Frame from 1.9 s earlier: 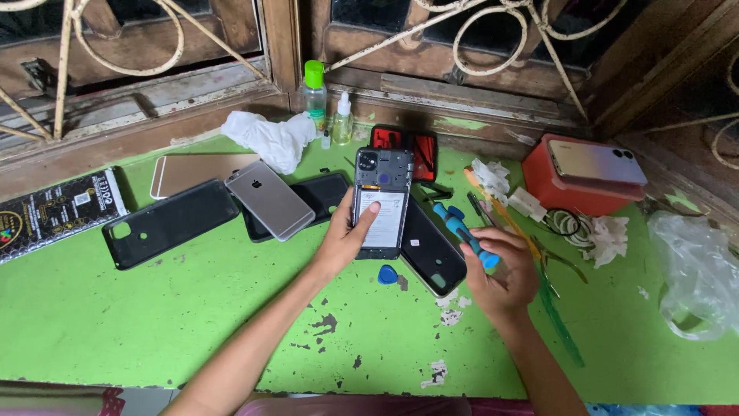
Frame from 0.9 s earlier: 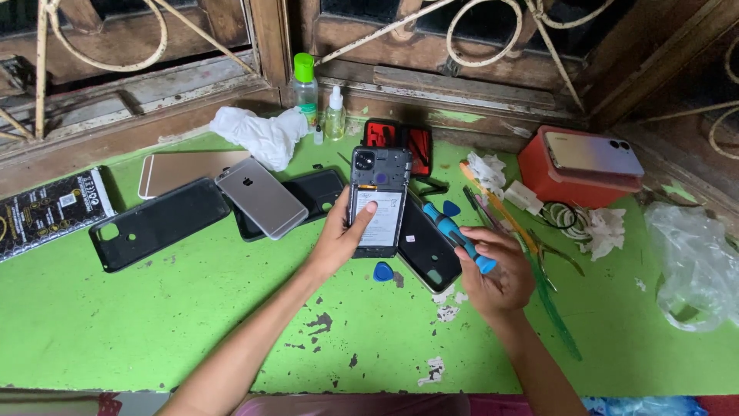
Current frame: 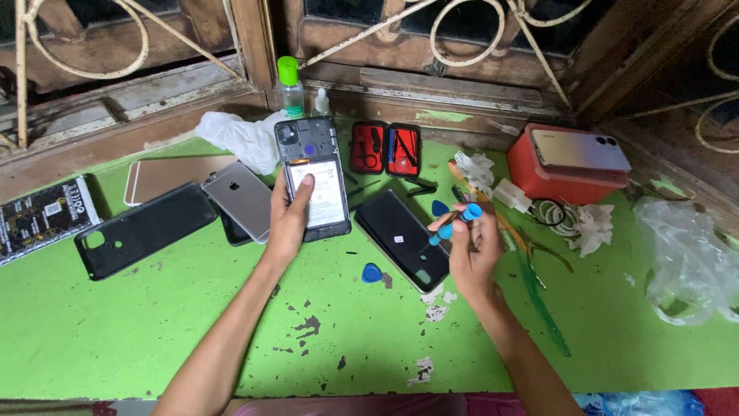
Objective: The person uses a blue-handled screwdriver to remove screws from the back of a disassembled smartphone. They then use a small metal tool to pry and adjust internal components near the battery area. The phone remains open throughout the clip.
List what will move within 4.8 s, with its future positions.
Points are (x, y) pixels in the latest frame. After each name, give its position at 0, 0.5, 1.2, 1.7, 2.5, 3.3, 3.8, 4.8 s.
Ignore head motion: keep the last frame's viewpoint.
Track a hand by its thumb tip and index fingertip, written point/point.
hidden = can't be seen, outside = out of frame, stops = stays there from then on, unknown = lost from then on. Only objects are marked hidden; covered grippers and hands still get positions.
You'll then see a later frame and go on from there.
opened black smartphone: (313, 179) (348, 198) (358, 202) stops
blue-handled screwdriver: (453, 225) (466, 221) (441, 235) (438, 238) (436, 240) (425, 241) (422, 241) (417, 240)
left hand: (312, 176)/(311, 164) (353, 198)/(354, 193) (358, 202)/(360, 198) stops
right hand: (461, 224)/(459, 213) (475, 233)/(489, 227) (442, 246)/(456, 244) (436, 249)/(452, 245) (435, 257)/(440, 244) (425, 274)/(439, 262) (425, 263)/(437, 262) (416, 260)/(416, 253)

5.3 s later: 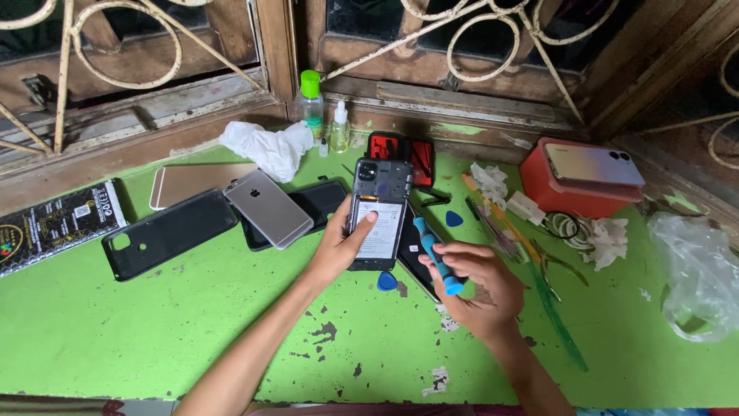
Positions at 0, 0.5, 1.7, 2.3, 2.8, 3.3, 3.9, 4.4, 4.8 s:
opened black smartphone: (379, 215) (379, 215) (383, 218) (386, 224) (385, 223) (387, 223) (387, 214) (385, 210) (363, 198)
blue-handled screwdriver: (434, 252) (436, 254) (443, 257) (445, 259) (445, 262) (454, 259) (503, 234) (508, 201) (488, 204)
left hand: (377, 212)/(382, 207) (379, 212)/(382, 208) (382, 215)/(387, 211) (384, 219)/(390, 212) (384, 221)/(389, 213) (384, 222)/(389, 214) (382, 226)/(387, 201) (381, 223)/(383, 197) (360, 202)/(356, 178)
right hand: (423, 272)/(439, 264) (422, 265)/(437, 262) (430, 265)/(442, 261) (434, 271)/(448, 261) (440, 277)/(456, 273) (451, 272)/(459, 265) (504, 250)/(529, 238) (511, 215)/(533, 200) (493, 212)/(512, 199)

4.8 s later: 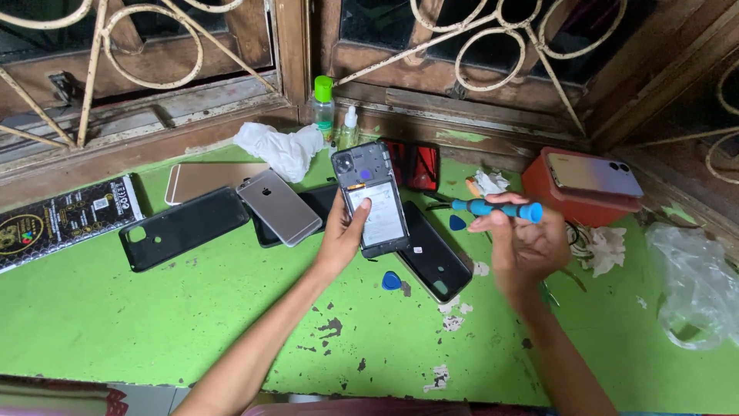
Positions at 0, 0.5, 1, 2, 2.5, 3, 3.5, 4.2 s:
opened black smartphone: (371, 199) (372, 200) (375, 210) stops
blue-handled screwdriver: (491, 208) (492, 211) (457, 241) (448, 251) (442, 257) (445, 250) stops
left hand: (368, 203)/(365, 179) (367, 204)/(361, 178) (379, 216)/(366, 187) (396, 226)/(375, 197) (396, 231)/(376, 198) (391, 238)/(375, 198) (392, 240)/(377, 192) (388, 237)/(371, 191)
right hand: (496, 216)/(514, 204) (502, 219)/(514, 207) (458, 248)/(473, 243) (440, 259)/(456, 256) (438, 271)/(434, 275) (442, 259)/(449, 249) (433, 259)/(446, 237) (445, 259)/(450, 240)

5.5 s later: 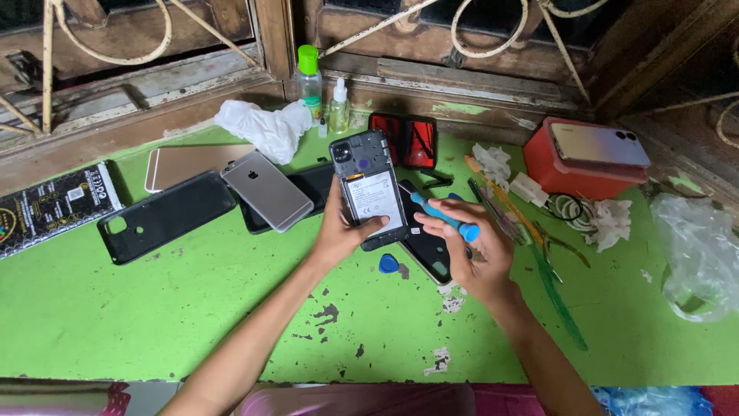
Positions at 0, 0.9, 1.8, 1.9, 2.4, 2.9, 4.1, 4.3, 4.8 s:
opened black smartphone: (369, 190) (377, 195) (384, 212) (383, 209) (371, 205) (370, 205) (374, 195) (381, 200) (388, 203)
blue-handled screwdriver: (441, 215) (430, 199) (457, 183) (450, 174) (441, 172) (437, 176) (439, 168) (444, 174) (450, 164)
left hand: (386, 223)/(362, 176) (379, 211)/(366, 183) (391, 233)/(381, 202) (393, 239)/(384, 208) (379, 228)/(371, 206) (382, 224)/(371, 200) (361, 203)/(376, 190) (367, 208)/(382, 195) (376, 212)/(379, 194)
right hand: (443, 222)/(438, 209) (425, 203)/(435, 197) (450, 186)/(465, 169) (444, 176)/(459, 157) (434, 173)/(450, 160) (428, 179)/(447, 162) (444, 178)/(434, 150) (448, 185)/(453, 163) (444, 181)/(448, 151)

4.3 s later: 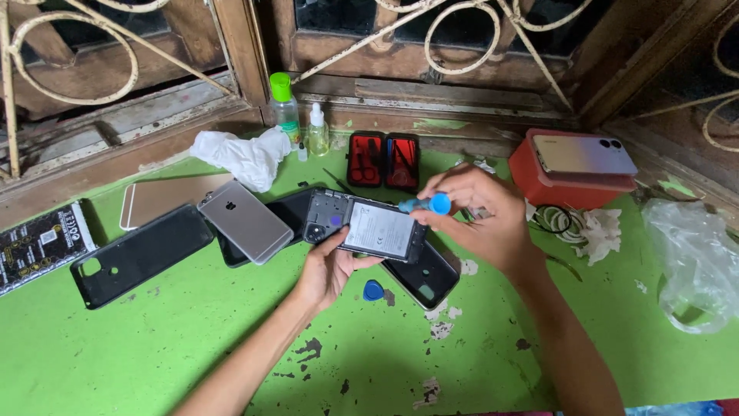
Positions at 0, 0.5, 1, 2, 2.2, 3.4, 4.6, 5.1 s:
opened black smartphone: (365, 225) (373, 228) (371, 227) (359, 213) (361, 215) (363, 218) (353, 210) (354, 211)
blue-handled screwdriver: (421, 205) (427, 195) (425, 201) (420, 177) (419, 184) (417, 188) (446, 175) (439, 177)
left hand: (351, 235)/(366, 220) (360, 238)/(364, 219) (359, 238)/(361, 218) (346, 227)/(350, 210) (346, 233)/(349, 216) (352, 229)/(353, 210) (334, 229)/(337, 213) (340, 225)/(342, 207)
right hand: (426, 216)/(430, 193) (421, 212)/(424, 181) (418, 209)/(435, 199) (418, 202)/(418, 159) (422, 193)/(418, 179) (411, 207)/(413, 176) (439, 183)/(453, 165) (434, 183)/(446, 167)

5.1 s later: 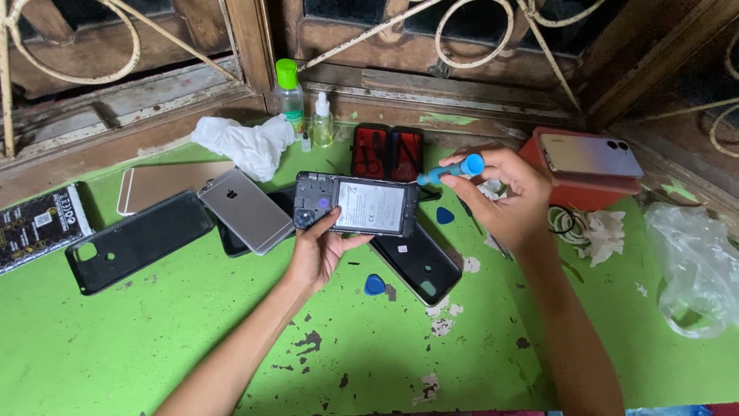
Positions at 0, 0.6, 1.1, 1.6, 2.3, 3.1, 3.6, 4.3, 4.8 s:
blue-handled screwdriver: (447, 172) (439, 179) (433, 175) (444, 176) (439, 180) (440, 181) (435, 185) (435, 186) (452, 183)
right hand: (442, 178)/(455, 162) (432, 190)/(453, 136) (438, 186)/(449, 145) (441, 181)/(463, 134) (446, 177)/(457, 151) (435, 188)/(442, 172) (433, 195)/(445, 169) (436, 202)/(432, 183) (454, 196)/(459, 178)

